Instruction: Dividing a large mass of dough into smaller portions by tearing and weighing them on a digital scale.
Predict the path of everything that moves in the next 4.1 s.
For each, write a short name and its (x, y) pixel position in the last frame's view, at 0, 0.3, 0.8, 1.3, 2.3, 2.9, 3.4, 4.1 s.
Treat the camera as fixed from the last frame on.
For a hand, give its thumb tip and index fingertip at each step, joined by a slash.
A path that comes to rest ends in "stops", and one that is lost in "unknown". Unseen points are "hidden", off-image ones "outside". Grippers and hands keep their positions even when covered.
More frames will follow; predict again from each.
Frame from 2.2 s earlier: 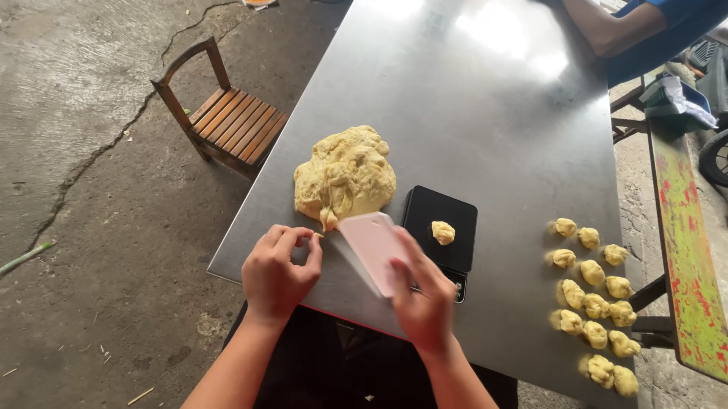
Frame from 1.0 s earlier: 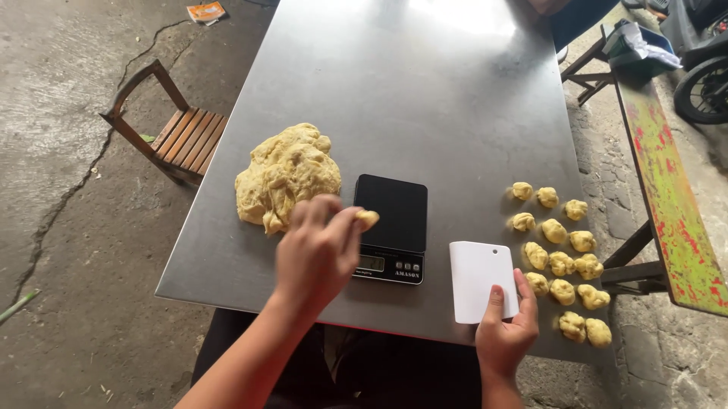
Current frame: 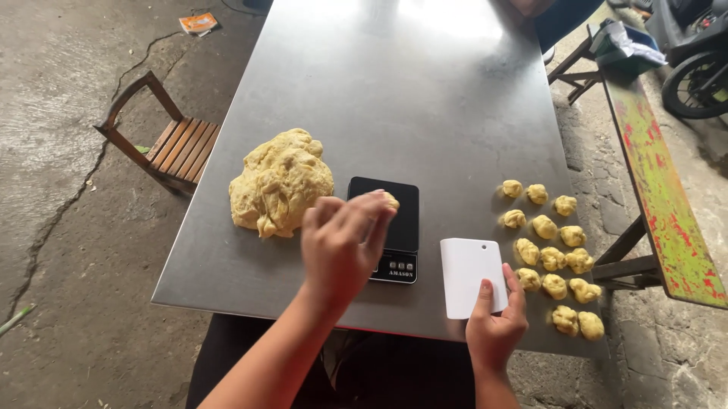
small yellow dough piece: (388, 203) (387, 221) (387, 221) (387, 221) (387, 221) (389, 220) (339, 249) (281, 278)
left hand: (392, 207)/(389, 205) (367, 223)/(364, 209) (238, 259)/(238, 260) (251, 250)/(239, 246) (278, 228)/(275, 224) (391, 227)/(382, 204) (329, 246)/(328, 240) (268, 291)/(265, 283)

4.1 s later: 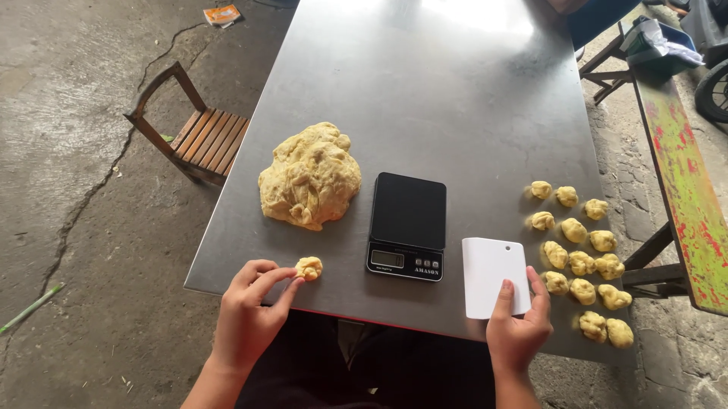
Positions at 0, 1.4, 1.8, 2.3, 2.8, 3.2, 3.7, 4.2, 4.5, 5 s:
small yellow dough piece: (308, 268) hidden (301, 272) (301, 272) (312, 265) (420, 194) (417, 213) stops
white plastic dough scraper: (496, 277) (285, 272) (331, 277) (520, 280) (513, 281) stops
left hand: (298, 281)/(295, 273) (281, 284)/(278, 280) (249, 263)/(245, 259) (293, 221)/(290, 217) (309, 269)/(304, 270) (420, 199)/(413, 197) (401, 222)/(402, 200) (269, 232)/(245, 218) (285, 233)/(240, 200) (274, 211)/(272, 204)
right hand: (510, 283)/(531, 271) (304, 288)/(299, 263) (351, 285)/(361, 255) (535, 290)/(561, 279) (530, 289)/(555, 278) (529, 289)/(553, 278) (526, 288)/(549, 277) stops

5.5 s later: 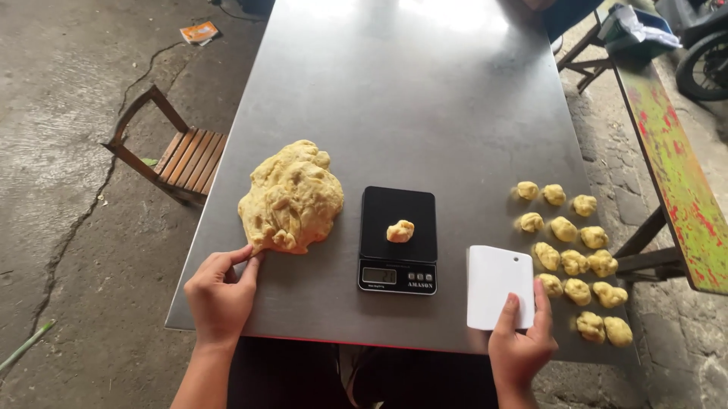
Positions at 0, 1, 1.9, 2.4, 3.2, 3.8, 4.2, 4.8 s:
small yellow dough piece: (399, 232) (399, 232) (399, 232) (399, 232) (390, 234) (322, 292) (318, 293) (307, 297)
white plastic dough scraper: (500, 289) (390, 271) (252, 253) (507, 288) (512, 289) (507, 289) stops
left hand: (257, 253)/(251, 249) (243, 261)/(246, 260) (245, 262)/(247, 261) (291, 259)/(288, 254) (374, 236)/(376, 229) (349, 332)/(314, 286) (316, 299)/(310, 303) (313, 313)/(296, 297)
right hand: (515, 297)/(540, 284) (411, 293)/(434, 262) (291, 277)/(261, 247) (526, 303)/(550, 289) (529, 302)/(550, 287) (524, 300)/(547, 287) stops

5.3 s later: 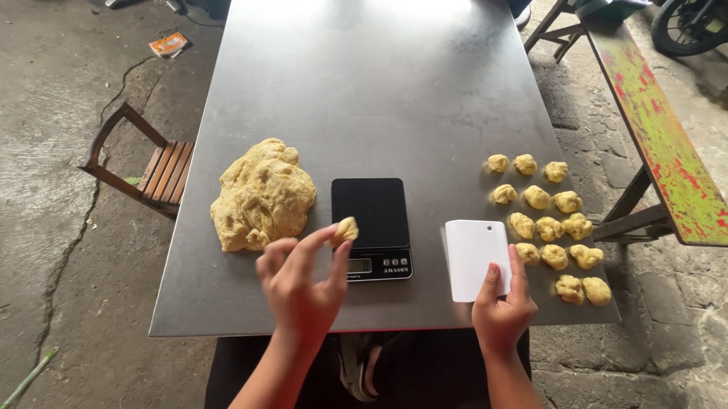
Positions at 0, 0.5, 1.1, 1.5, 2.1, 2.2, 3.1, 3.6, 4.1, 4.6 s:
small yellow dough piece: (346, 231) (366, 223) stops
left hand: (346, 240)/(333, 232) (279, 260)/(241, 236) (228, 259)/(221, 251) (240, 255)/(215, 238) (226, 244)/(202, 227) (227, 244)/(174, 215) (282, 254)/(256, 212) (286, 216)/(250, 173) (319, 177)/(282, 136) (270, 168)/(265, 166)

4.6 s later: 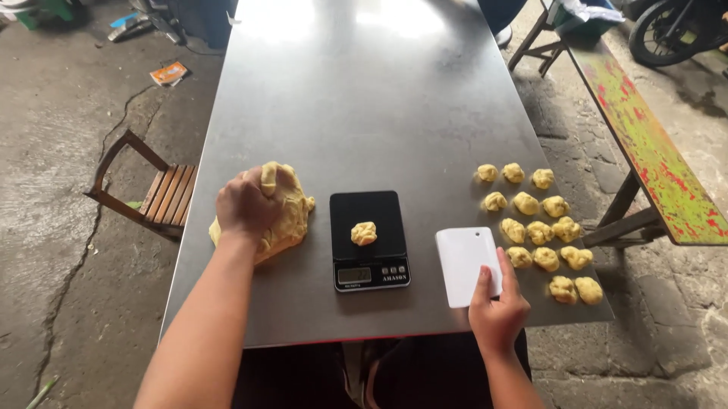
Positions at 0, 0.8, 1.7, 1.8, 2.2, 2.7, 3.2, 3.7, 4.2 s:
large yellow dough mass: (263, 212) (267, 230) (275, 232) (275, 229) (228, 172) (263, 219) (263, 223) (251, 184) (261, 189)
left hand: (271, 187)/(266, 184) (283, 279)/(265, 230) (289, 232)/(280, 207) (282, 228)/(274, 201) (216, 160)/(205, 148) (266, 249)/(250, 215) (302, 216)/(281, 188) (239, 175)/(246, 148) (249, 193)/(240, 169)

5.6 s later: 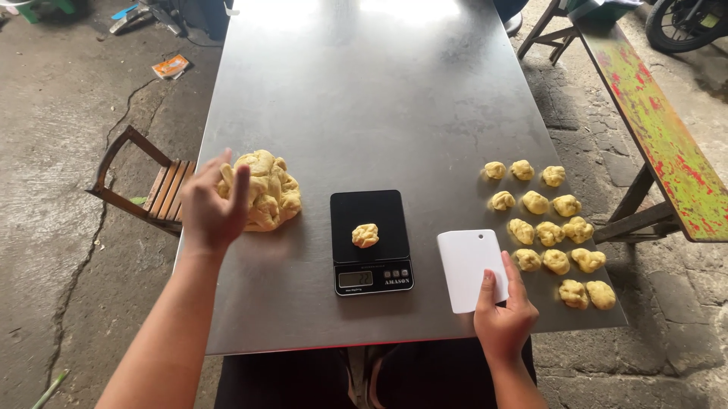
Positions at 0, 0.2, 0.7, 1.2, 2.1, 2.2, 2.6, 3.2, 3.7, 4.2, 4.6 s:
large yellow dough mass: (257, 190) (260, 191) (266, 197) (253, 190) (255, 198) (256, 197) (257, 205) (256, 208) (256, 198) (255, 201) (256, 209)
left hand: (246, 168)/(229, 154) (230, 120)/(205, 97) (297, 192)/(270, 162) (251, 178)/(249, 150) (260, 226)/(253, 192) (281, 223)/(257, 196) (296, 187)/(272, 140) (301, 193)/(271, 153) (300, 171)/(265, 129) (287, 173)/(270, 143) (290, 222)/(258, 180)

